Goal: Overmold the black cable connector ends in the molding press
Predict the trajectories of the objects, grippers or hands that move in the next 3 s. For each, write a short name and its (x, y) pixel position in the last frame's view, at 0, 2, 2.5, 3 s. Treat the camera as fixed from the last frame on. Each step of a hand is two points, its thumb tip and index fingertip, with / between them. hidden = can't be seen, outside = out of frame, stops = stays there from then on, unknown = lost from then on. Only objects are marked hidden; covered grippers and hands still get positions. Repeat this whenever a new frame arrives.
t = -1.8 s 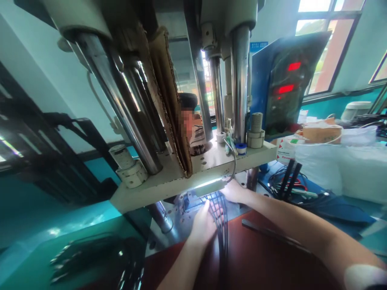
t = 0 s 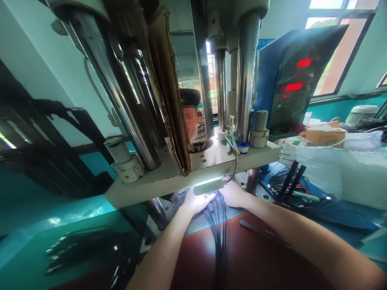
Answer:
left hand: (214, 194)/(213, 187) (195, 187)/(194, 186) (188, 187)/(189, 189) (186, 191)/(190, 187)

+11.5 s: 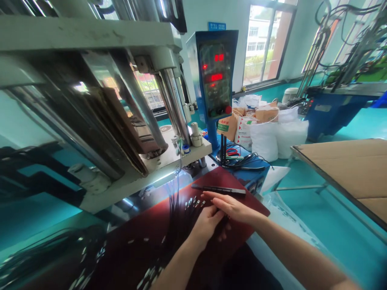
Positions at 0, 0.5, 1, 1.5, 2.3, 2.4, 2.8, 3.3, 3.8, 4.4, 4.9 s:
black cable bundle: (212, 227) (213, 225) (206, 214) (214, 218) (217, 218) (217, 218) (213, 215) (212, 215) (211, 213) (210, 214) (208, 212)
long metal fixture bar: (219, 189) (219, 189) (219, 193) (227, 192) (222, 192) (222, 192) (223, 195) stops
left hand: (227, 206)/(229, 215) (225, 205)/(226, 216) (220, 204)/(215, 209) (226, 208)/(221, 214) (228, 210)/(227, 217) (228, 210)/(226, 217) (228, 206)/(224, 211) (226, 205)/(224, 210) (226, 201)/(219, 209) (224, 202)/(220, 208) (219, 201)/(216, 205)
right hand: (214, 199)/(203, 193) (211, 200)/(202, 191) (236, 202)/(232, 200) (234, 199)/(226, 194) (229, 201)/(222, 194) (229, 201)/(222, 194) (231, 201)/(225, 191) (227, 203)/(222, 192) (230, 202)/(224, 192) (226, 204)/(221, 193) (230, 203)/(223, 193)

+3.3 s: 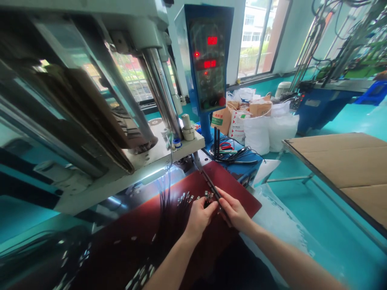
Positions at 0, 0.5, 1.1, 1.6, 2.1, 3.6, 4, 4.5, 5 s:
black cable bundle: (204, 211) (203, 209) (202, 210) (200, 208) (200, 207) (190, 214) stops
long metal fixture bar: (214, 191) (215, 190) (212, 192) (214, 191) (213, 192) (212, 196) stops
left hand: (219, 200)/(217, 205) (219, 197)/(212, 204) (216, 197)/(212, 203) (211, 196)/(209, 200) (213, 195)/(209, 200) (194, 187)/(190, 190) (201, 188)/(196, 192) (195, 181)/(194, 187) (197, 182)/(193, 187)

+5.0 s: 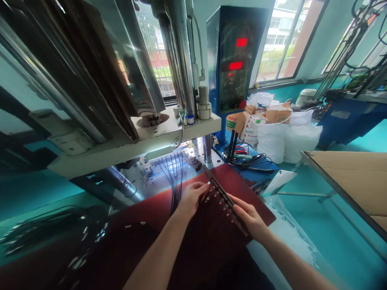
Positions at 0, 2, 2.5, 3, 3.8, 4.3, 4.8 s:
black cable bundle: (176, 198) (176, 183) (172, 182) (180, 188) (229, 227) (231, 222) (226, 228)
long metal fixture bar: (225, 200) hidden hidden hidden (232, 204) stops
long metal fixture bar: hidden hidden hidden hidden (224, 161) (240, 190) (235, 187)
white plastic molding runner: hidden hidden hidden hidden (224, 171) (237, 166) (260, 159)
left hand: (211, 183)/(206, 187) (181, 173)/(180, 172) (175, 169)/(176, 168) (175, 166)/(187, 164) (243, 228)/(238, 238) (245, 237)/(245, 233) (241, 250)/(236, 247)

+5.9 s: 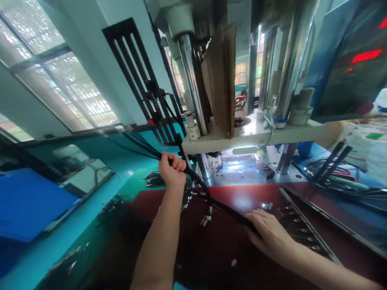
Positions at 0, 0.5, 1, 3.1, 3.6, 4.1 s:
black cable bundle: (172, 163) (126, 158) (170, 176) hidden hidden hidden
black cable bundle: (284, 229) (284, 229) (284, 229) (241, 177) (237, 179) (238, 180)
left hand: (173, 151)/(177, 161) (122, 154)/(125, 157) (170, 167)/(169, 169) (242, 180)/(236, 182) (233, 167)/(240, 165) (233, 168)/(243, 162)
right hand: (249, 224)/(243, 221) (247, 236)/(242, 238) (313, 246)/(297, 222) unknown

